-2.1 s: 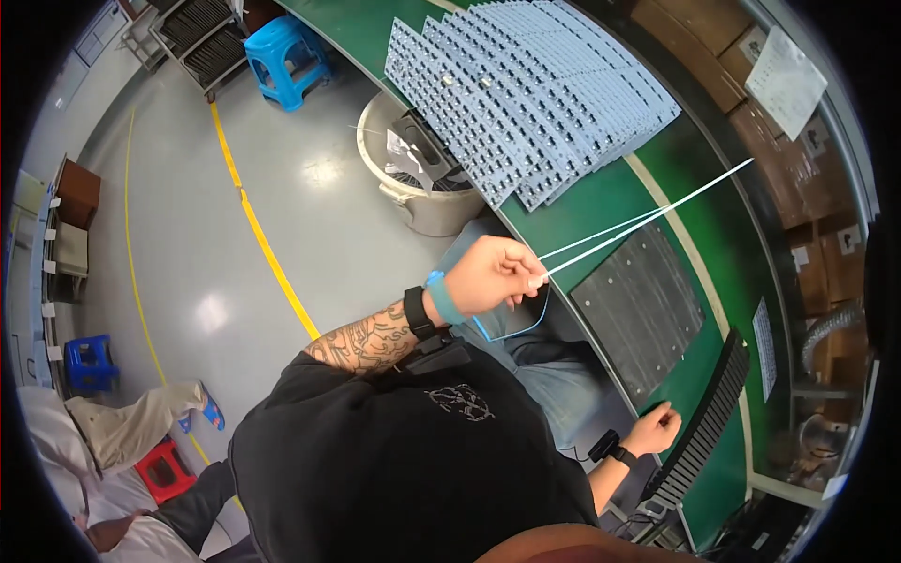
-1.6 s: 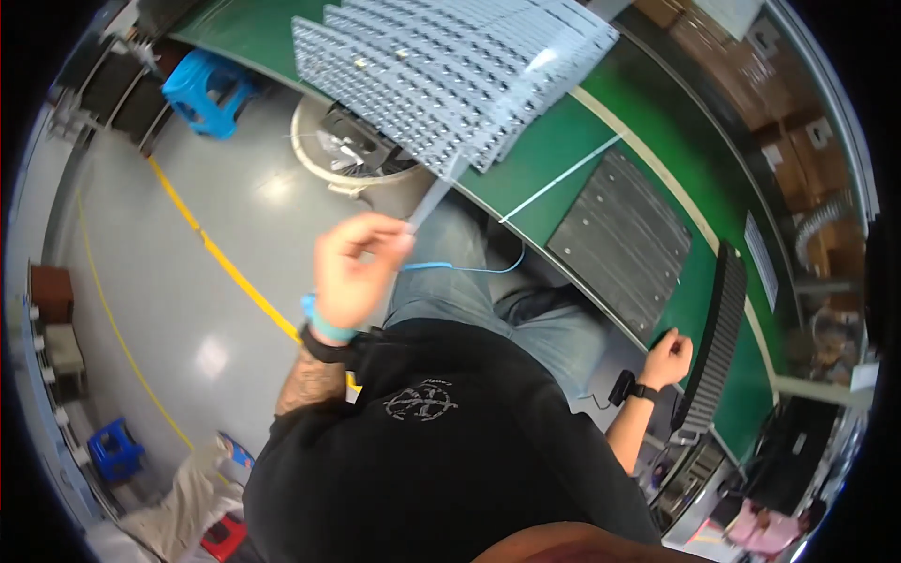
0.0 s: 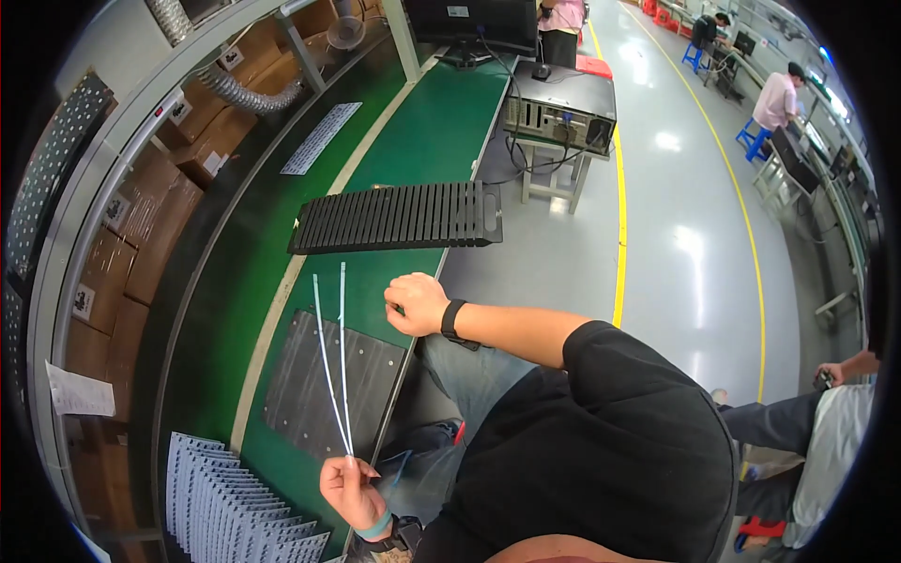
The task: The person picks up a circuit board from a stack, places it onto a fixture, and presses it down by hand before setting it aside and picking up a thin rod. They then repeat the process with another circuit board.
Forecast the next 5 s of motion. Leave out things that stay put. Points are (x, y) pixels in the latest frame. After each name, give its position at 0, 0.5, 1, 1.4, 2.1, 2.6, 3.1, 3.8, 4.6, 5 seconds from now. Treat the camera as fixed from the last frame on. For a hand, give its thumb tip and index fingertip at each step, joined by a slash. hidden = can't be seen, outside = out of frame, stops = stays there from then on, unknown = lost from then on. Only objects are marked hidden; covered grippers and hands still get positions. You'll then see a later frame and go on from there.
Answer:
pair of thin pale-blue strips: (335, 363) (202, 384) (392, 268) (399, 286) outside hidden hidden hidden hidden hidden
pale-blue keyboard circuit board: (306, 550) (306, 550) (306, 550) (306, 550) (306, 550) (306, 550) (306, 550) outside (341, 359) (338, 357)
left hand: (346, 459)/(352, 467) (341, 457)/(346, 457) (398, 395)/(398, 391) (400, 417)/(406, 417) outside outside outside unknown
right hand: (392, 306)/(400, 305) (385, 309)/(394, 307) (393, 330)/(387, 346) (400, 381)/(403, 388) (366, 329)/(365, 332) (390, 312)/(388, 315) (350, 531)/(345, 532) (281, 479)/(223, 443) (363, 290)/(351, 273) (363, 293)/(352, 274)

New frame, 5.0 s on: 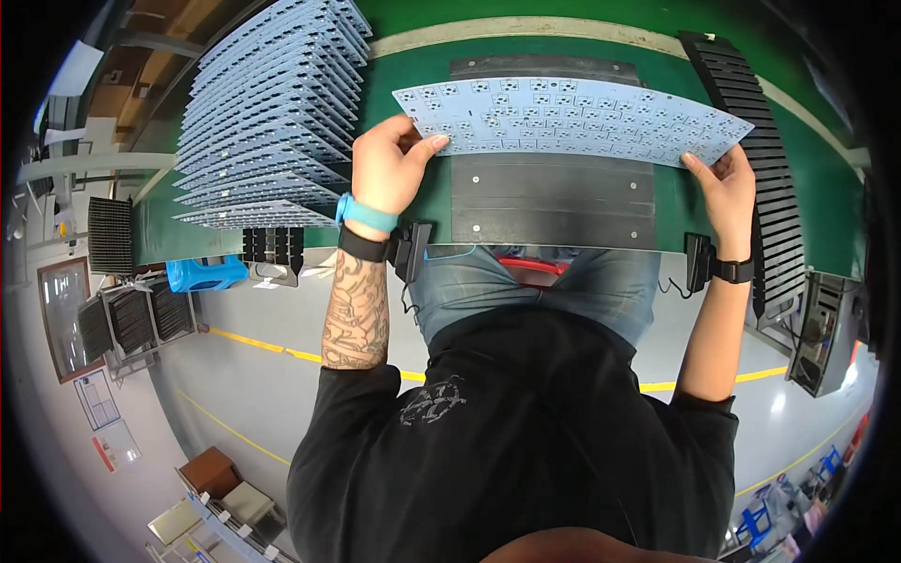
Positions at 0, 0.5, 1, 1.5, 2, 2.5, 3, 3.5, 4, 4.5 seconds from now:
pale-blue keyboard circuit board: (570, 118) (562, 109) (550, 115) (532, 93) (579, 55) (634, 101) (537, 74) (611, 91) (556, 60) (491, 111)
left hand: (445, 146)/(427, 137) (532, 118)/(522, 47) (480, 132)/(478, 56) (469, 126)/(472, 59) (565, 224)/(562, 208) (599, 259)/(580, 256) (420, 265)/(412, 267) (510, 240)/(505, 235) (430, 143)/(392, 101) (429, 126)/(338, 106)
right hand: (688, 159)/(701, 135) (595, 134)/(607, 58) (568, 134)/(561, 70) (537, 103)/(534, 51) (657, 96)/(671, 49) (650, 135)/(629, 100) (595, 107)/(584, 67) (640, 71)/(632, 46) (639, 62)/(644, 23) (590, 122)/(563, 93)

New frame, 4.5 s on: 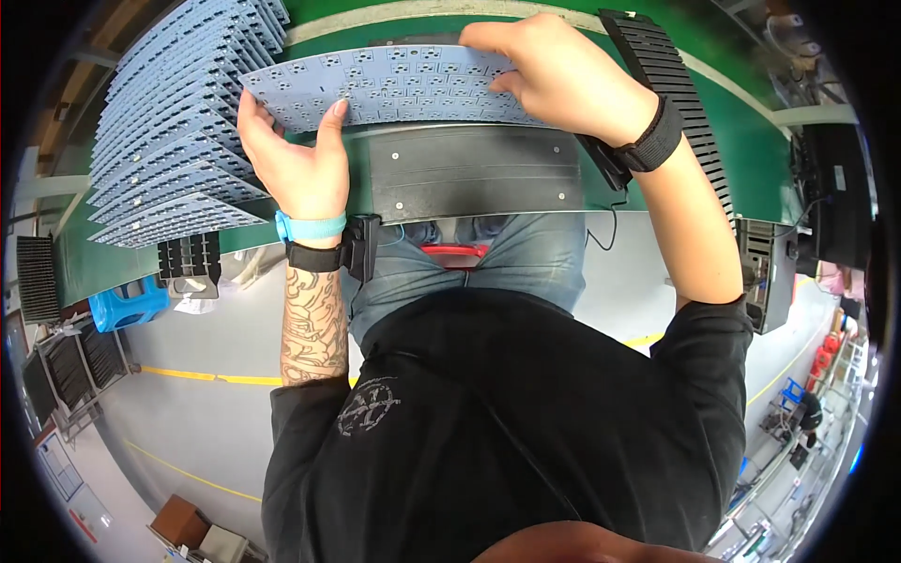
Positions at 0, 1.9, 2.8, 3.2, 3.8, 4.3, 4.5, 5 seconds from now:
pale-blue keyboard circuit board: (408, 86) (444, 75) (541, 40) (656, 34) (718, 163) (718, 186) (716, 183) (754, 179)
thin pale-blue strip: hidden hidden (505, 133) (505, 133) (472, 105) (450, 100) (444, 99) (450, 106)
left hand: (344, 105)/(252, 91) (327, 104)/(258, 86) (399, 89)/(344, 49) (553, 180)/(564, 154) (449, 100)/(448, 94) (427, 89)/(429, 87) (425, 91)/(427, 87) (437, 98)/(436, 96)
right hand: (512, 86)/(485, 60) (575, 93)/(577, 94) (649, 105)/(642, 94) (683, 156)/(674, 139) (690, 243)/(687, 227) (687, 267)/(685, 254) (690, 277)/(689, 260) (711, 312)/(716, 288)

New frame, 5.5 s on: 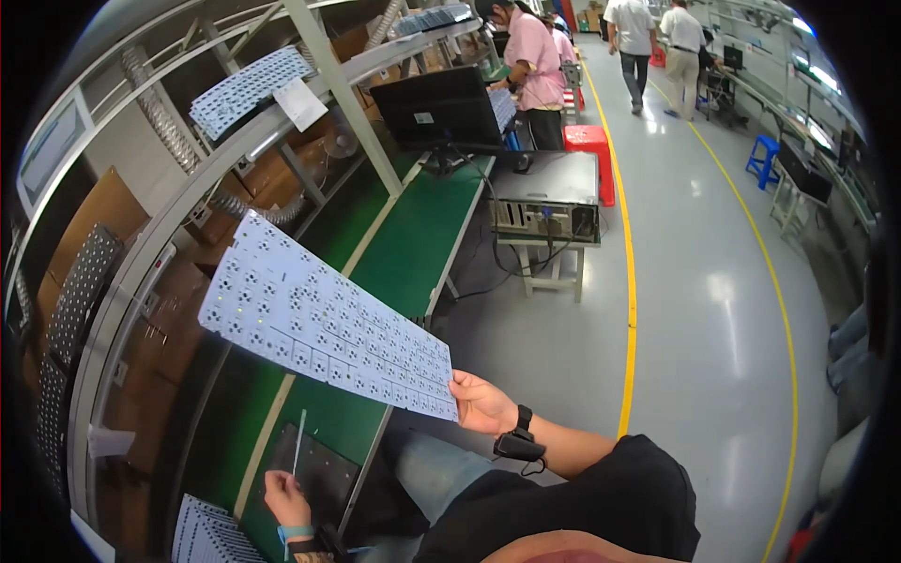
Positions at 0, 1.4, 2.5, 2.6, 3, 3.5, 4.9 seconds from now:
pale-blue keyboard circuit board: (327, 324) (325, 252) (330, 284) (319, 290) (275, 358) (339, 337) (342, 260)
right hand: (450, 383)/(429, 373) (413, 333)/(405, 335) (442, 362)/(426, 341) (430, 360)/(415, 341) (391, 355)/(380, 348) (431, 294)/(421, 294) (425, 208)/(419, 227)

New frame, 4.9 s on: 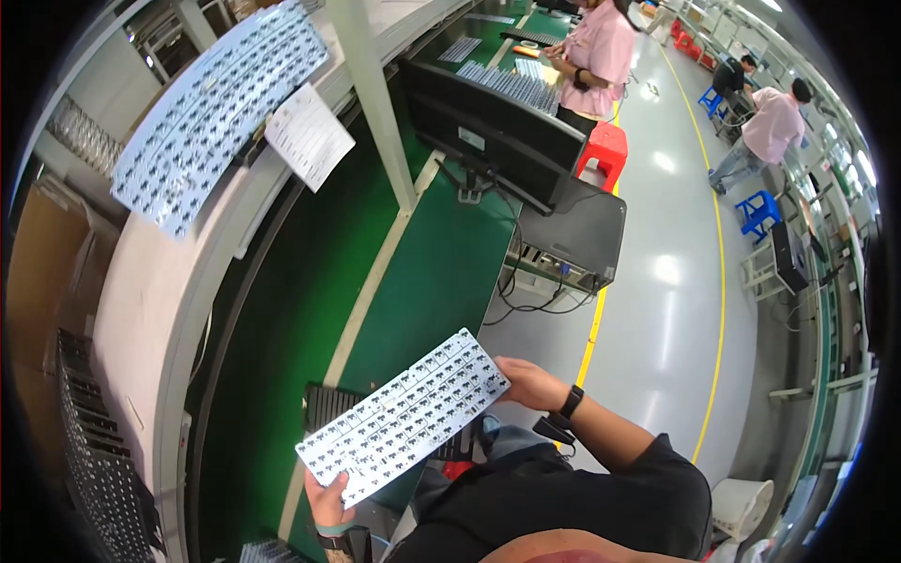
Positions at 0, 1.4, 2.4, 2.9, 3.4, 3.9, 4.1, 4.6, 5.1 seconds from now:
pale-blue keyboard circuit board: (405, 418) (304, 419) (298, 413) (298, 414) (294, 415) (300, 408) (299, 410) (305, 401) (307, 396)
left hand: (345, 474)/(322, 444) (318, 470)/(319, 473) (313, 461)/(309, 460) (313, 462)/(307, 461) (312, 468)/(315, 472) (312, 463)/(309, 462) (310, 463)/(307, 461) (310, 453)/(306, 453) (311, 451)/(304, 448)
right hand: (495, 367)/(478, 368) (325, 358)/(334, 342) (318, 357)/(320, 343) (320, 356)/(324, 342) (321, 368)/(322, 349) (379, 432)/(365, 392) (383, 445)/(365, 401) (388, 444)/(371, 399) (391, 443)/(375, 398)

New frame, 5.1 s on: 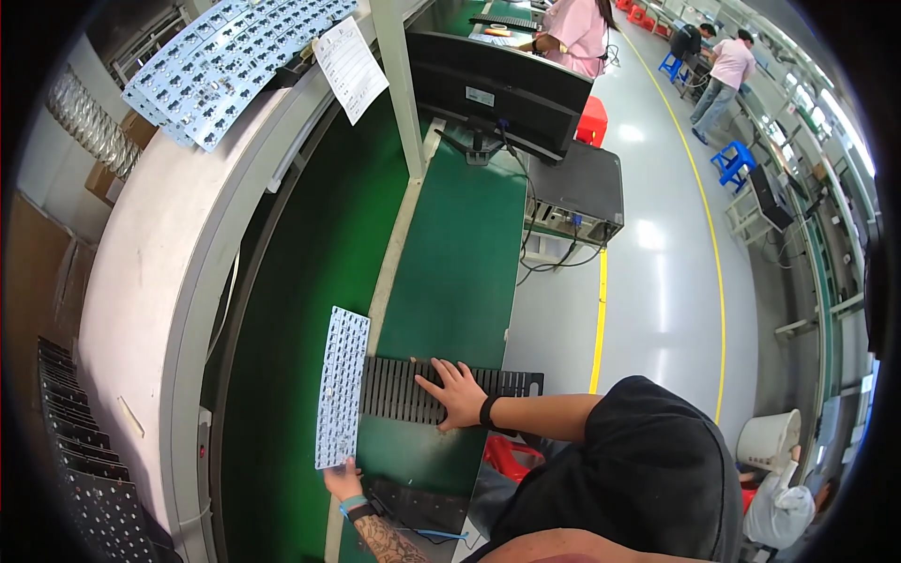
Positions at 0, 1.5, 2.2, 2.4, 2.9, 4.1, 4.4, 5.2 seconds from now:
left hand: (349, 458)/(339, 456) (401, 497)/(352, 482) (414, 504)/(364, 489) (417, 506)/(365, 492) (401, 517)/(378, 513) outside outside outside
right hand: (445, 424)/(420, 375) (476, 472)/(461, 460) (473, 489)/(467, 479) (468, 492)/(465, 481) (462, 482)/(463, 476) outside outside (409, 509)/(393, 506)

